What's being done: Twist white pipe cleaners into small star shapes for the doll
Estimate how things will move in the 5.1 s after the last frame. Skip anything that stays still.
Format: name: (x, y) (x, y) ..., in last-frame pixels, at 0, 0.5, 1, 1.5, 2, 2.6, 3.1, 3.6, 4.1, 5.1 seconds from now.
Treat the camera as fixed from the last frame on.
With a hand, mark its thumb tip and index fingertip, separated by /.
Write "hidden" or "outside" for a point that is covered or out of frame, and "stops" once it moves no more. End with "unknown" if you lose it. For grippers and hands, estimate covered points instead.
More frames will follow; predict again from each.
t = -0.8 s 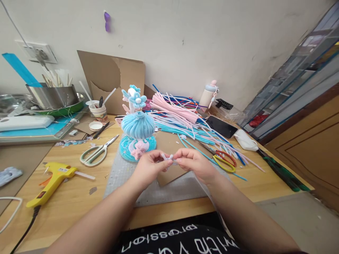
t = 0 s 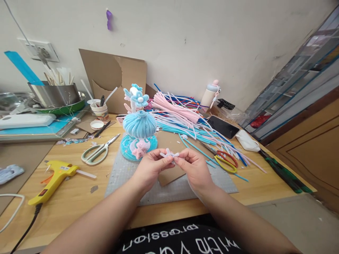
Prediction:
white pipe cleaner star: (170, 155) (167, 157) (174, 170) (167, 154) (169, 158) (174, 165) (172, 158) (169, 155) (172, 173) (171, 159)
left hand: (174, 157)/(170, 156) (172, 160)/(170, 158) (177, 172)/(174, 168) (172, 156)/(166, 157) (174, 157)/(172, 158) (175, 162)/(172, 161) (172, 156)/(169, 155) (174, 157)/(168, 156) (177, 179)/(174, 177) (176, 162)/(172, 159)
right hand: (174, 158)/(176, 160) (176, 161)/(175, 166) (177, 167)/(177, 165) (172, 157)/(173, 157) (172, 157)/(174, 159) (179, 163)/(179, 164) (176, 160)/(179, 161) (173, 161)/(175, 163) (180, 175)/(179, 179) (177, 160)/(178, 160)

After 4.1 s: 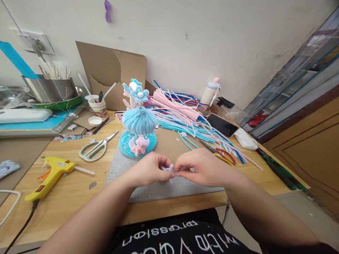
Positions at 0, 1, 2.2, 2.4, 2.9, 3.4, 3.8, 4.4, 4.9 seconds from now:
white pipe cleaner star: (171, 169) (170, 155) (169, 154) (170, 154) (170, 155) (171, 159) (172, 159) (169, 153) (169, 151)
left hand: (176, 175)/(173, 173) (175, 158)/(171, 156) (173, 155)/(170, 153) (173, 155)/(169, 154) (176, 160)/(172, 155) (177, 161)/(178, 153) (176, 159)/(173, 155) (171, 153)/(167, 149) (175, 156)/(172, 152)
right hand: (179, 172)/(178, 176) (176, 157)/(177, 157) (176, 155)/(175, 157) (177, 155)/(175, 155) (174, 157)/(174, 159) (176, 157)/(176, 160) (175, 157)/(180, 158) (176, 159)/(173, 155) (174, 155)/(174, 157)

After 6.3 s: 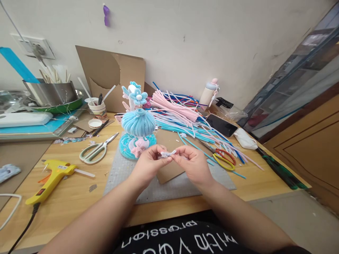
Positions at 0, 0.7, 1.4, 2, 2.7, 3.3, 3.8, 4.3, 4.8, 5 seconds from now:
white pipe cleaner star: (167, 154) (169, 157) (171, 153) (175, 172) (171, 154) (173, 158) (171, 155) (168, 153) (172, 168) (174, 172)
left hand: (174, 158)/(166, 157) (168, 153)/(165, 157) (174, 156)/(167, 156) (179, 179)/(174, 178) (174, 157)/(168, 157) (174, 159)/(172, 159) (172, 154)/(167, 154) (172, 155)/(168, 155) (174, 172)/(172, 170) (174, 170)/(172, 170)
right hand: (171, 155)/(173, 156) (173, 164)/(168, 154) (173, 156)/(178, 159) (179, 173)/(179, 173) (174, 159)/(175, 157) (178, 155)/(174, 159) (174, 158)/(177, 156) (174, 159)/(173, 163) (174, 166)/(176, 164) (176, 166)/(175, 163)

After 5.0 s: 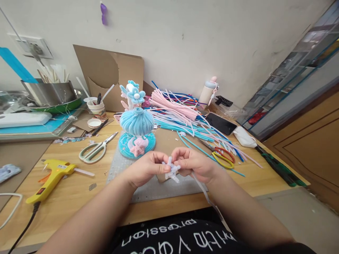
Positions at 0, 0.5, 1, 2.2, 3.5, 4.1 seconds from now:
white pipe cleaner star: (173, 170) (170, 155) (169, 155) (178, 151) (174, 167) (173, 162)
left hand: (172, 169)/(171, 168) (171, 155)/(168, 157) (176, 162)/(172, 158) (163, 155)/(164, 139) (171, 159)/(173, 157) (165, 151)/(175, 151)
right hand: (175, 164)/(174, 161) (174, 159)/(176, 158) (172, 156)/(176, 158) (185, 150)/(188, 153) (178, 161)/(181, 168) (178, 158)/(181, 161)

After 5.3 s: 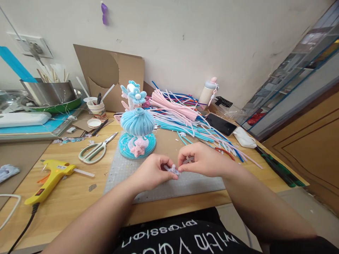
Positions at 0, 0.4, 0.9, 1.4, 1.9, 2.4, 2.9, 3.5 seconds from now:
white pipe cleaner star: (173, 169) (175, 166) (172, 159) (170, 157) (169, 154) (167, 152) (169, 153) (167, 151)
left hand: (181, 178)/(178, 174) (178, 171)/(174, 165) (176, 161)/(173, 160) (179, 162)/(170, 158) (172, 155)/(169, 154) (173, 153)/(169, 151) (170, 151)/(167, 150) (171, 151)/(169, 148)
right hand: (179, 169)/(180, 169) (177, 162)/(177, 161) (176, 161)/(178, 159) (175, 158)/(175, 158) (171, 155)/(171, 156) (168, 153)/(169, 153) (175, 153)/(172, 153) (172, 152)/(170, 152)

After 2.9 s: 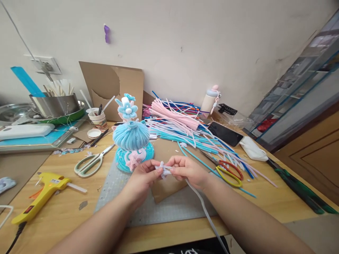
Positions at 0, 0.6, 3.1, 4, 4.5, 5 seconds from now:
white pipe cleaner star: (164, 170) (162, 167) (164, 174) (168, 194) (166, 176) (170, 192)
left hand: (165, 169)/(162, 166) (166, 169)/(164, 164) (167, 173)/(165, 172) (174, 201)/(172, 197) (169, 176)/(167, 176) (178, 204)/(176, 201)
right hand: (171, 170)/(168, 169) (167, 170)/(166, 169) (179, 171)/(177, 166) (173, 193)/(172, 189) (178, 183)/(174, 184) (178, 194)/(178, 194)

